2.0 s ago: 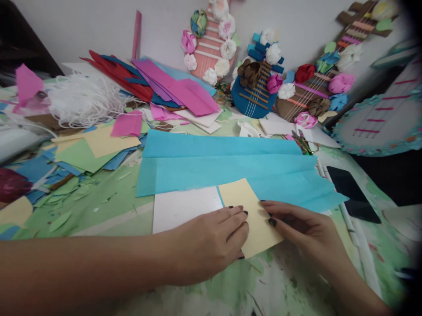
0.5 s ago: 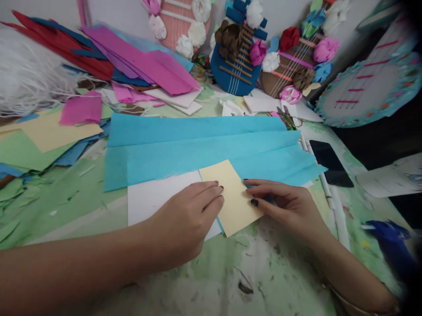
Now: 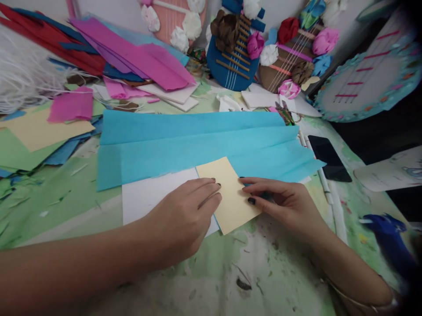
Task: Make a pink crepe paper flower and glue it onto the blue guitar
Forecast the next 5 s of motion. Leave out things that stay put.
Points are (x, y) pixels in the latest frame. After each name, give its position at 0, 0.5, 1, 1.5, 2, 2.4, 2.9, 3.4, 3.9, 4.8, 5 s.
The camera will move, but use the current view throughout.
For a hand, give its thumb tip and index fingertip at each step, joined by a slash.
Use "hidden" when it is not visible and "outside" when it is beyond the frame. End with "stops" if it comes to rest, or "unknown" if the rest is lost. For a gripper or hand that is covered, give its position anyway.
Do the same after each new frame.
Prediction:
left hand: (206, 211)/(222, 197) (207, 211)/(222, 197) (208, 212)/(223, 198) (210, 212)/(223, 198) (222, 224)/(230, 202) (224, 239)/(231, 202) (223, 239)/(232, 201) (225, 238)/(232, 203) (223, 238)/(232, 205) (214, 210)/(230, 202) (213, 209)/(229, 203)
right hand: (252, 198)/(243, 191) (252, 199)/(242, 192) (252, 199)/(242, 193) (252, 199)/(241, 193) (254, 200)/(239, 195) (255, 200)/(239, 196) (251, 204)/(236, 198) (253, 204)/(238, 200) (252, 206)/(236, 203) (260, 190)/(250, 171) (280, 133)/(273, 125)

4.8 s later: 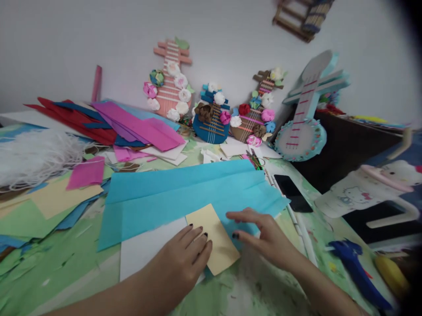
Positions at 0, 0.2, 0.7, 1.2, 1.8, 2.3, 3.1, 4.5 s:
pale yellow paper card: (214, 239) (213, 238) (211, 241) (203, 215) (189, 192) (183, 223) (187, 225) (186, 229)
gold-handled scissors: (255, 160) (255, 160) (258, 158) (264, 154) (245, 201) (227, 213) (233, 233) (230, 239)
left hand: (201, 254)/(214, 245) (200, 254)/(213, 245) (202, 256)/(212, 244) (189, 218)/(197, 218) (189, 204)/(185, 190) (185, 209)/(183, 206) (187, 209)/(179, 216) (186, 213)/(175, 220)
right hand: (234, 230)/(226, 215) (247, 179)/(242, 173) (248, 158)/(251, 155) (257, 150)/(259, 151) (228, 199)/(231, 198) (215, 223)/(216, 209) (224, 228)/(222, 243) (216, 239)/(220, 250)

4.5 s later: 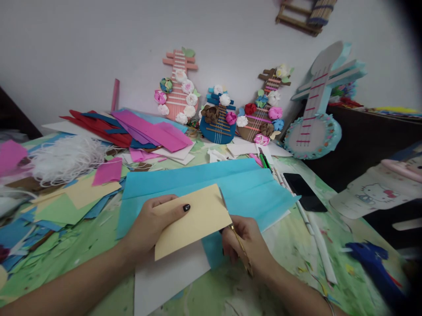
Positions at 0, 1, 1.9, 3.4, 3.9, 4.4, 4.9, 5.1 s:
pale yellow paper card: (192, 220) (194, 224) (192, 216) (197, 203) (201, 197) (219, 236) (223, 241) (224, 241)
gold-handled scissors: (235, 233) (237, 234) (243, 217) (246, 215) (246, 213) (244, 210) (238, 211) (239, 211)
left hand: (192, 206)/(183, 213) (194, 210)/(183, 217) (192, 203)/(181, 209) (198, 213)/(196, 199) (195, 209)/(193, 206) (193, 234)/(202, 237) (188, 225)/(196, 229) (187, 223)/(194, 227)
right hand: (221, 232)/(225, 242) (214, 222)/(225, 243) (230, 207)/(237, 234) (222, 214)/(228, 212) (225, 209)/(228, 209) (225, 219)/(228, 212) (229, 222)/(229, 217) (228, 221)/(230, 217)

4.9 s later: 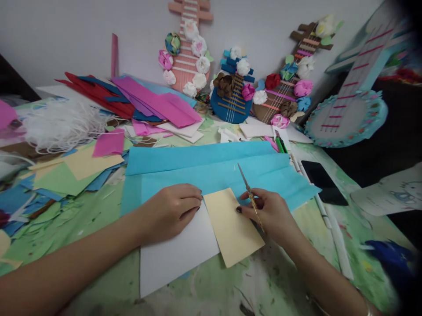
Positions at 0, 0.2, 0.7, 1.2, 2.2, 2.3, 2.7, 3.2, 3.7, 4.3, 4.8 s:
gold-handled scissors: (251, 197) (252, 197) (258, 190) (251, 195) (252, 192) (251, 193) (251, 193) (251, 193) (250, 193) (250, 193) (248, 190)
left hand: (197, 207)/(205, 211) (195, 205)/(203, 210) (196, 203)/(200, 207) (196, 203)/(202, 206) (195, 201)/(202, 202) (195, 200)/(203, 202) (196, 202)/(208, 201) (197, 203)/(207, 203) (194, 201)/(205, 204) (200, 209)/(210, 209) (215, 255)/(231, 219)
right hand: (240, 208)/(240, 202) (240, 206)/(241, 202) (240, 200)/(244, 194) (240, 205)/(240, 199) (239, 202)/(241, 197) stops

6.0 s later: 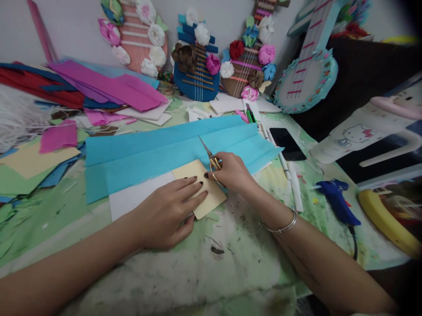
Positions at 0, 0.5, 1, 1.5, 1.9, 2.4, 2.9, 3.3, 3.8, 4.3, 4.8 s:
pale yellow paper card: (200, 188) (197, 184) (198, 183) (198, 180) (199, 176) (189, 167) (150, 190) (148, 187) (151, 191) stops
gold-handled scissors: (213, 160) (211, 158) (212, 160) (211, 160) (212, 160) (215, 152) (208, 178) (205, 179) (203, 182) stops
left hand: (192, 214)/(208, 196) (190, 212)/(206, 192) (199, 208)/(205, 192) (189, 195)/(204, 189) (183, 189)/(201, 186) (176, 170)/(187, 169) (157, 156)/(159, 172) (155, 154)/(150, 173) (156, 158)/(145, 178) stops
right hand: (209, 173)/(212, 168) (208, 169)/(211, 165) (207, 170)/(210, 166) (206, 170)/(211, 167) (206, 170)/(210, 167) (203, 159)/(208, 160) (194, 182)/(193, 188) (193, 186)/(192, 188) (188, 191)/(192, 194) (182, 192)/(191, 196) (181, 189)/(191, 197)

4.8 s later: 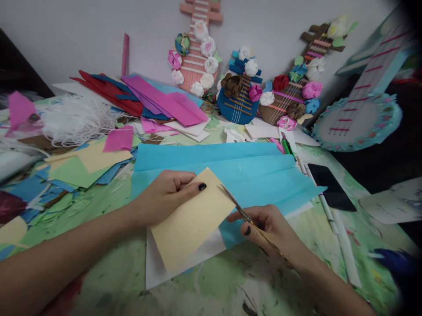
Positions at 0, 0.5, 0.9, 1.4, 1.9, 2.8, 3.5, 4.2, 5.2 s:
pale yellow paper card: (193, 219) (195, 226) (197, 232) (198, 239) (199, 244) (195, 220) (194, 222) (194, 225) (196, 235)
gold-handled scissors: (249, 220) (248, 224) (248, 227) (249, 230) (250, 233) (258, 215) (250, 227) (250, 228) (248, 231)
left hand: (206, 184)/(190, 201) (209, 188)/(198, 206) (212, 194)/(205, 212) (215, 197)/(207, 215) (216, 201)/(208, 219) (207, 185)/(199, 202) (206, 189)/(191, 205) (207, 191)/(194, 208) (210, 196)/(198, 213)
right hand: (234, 229)/(229, 232) (227, 232)/(245, 243) (233, 235)/(251, 242) (231, 234)/(248, 244) (230, 240)/(237, 242) (238, 224)/(246, 229) (235, 241)/(240, 244) (231, 235)/(247, 246) (230, 238)/(242, 248)

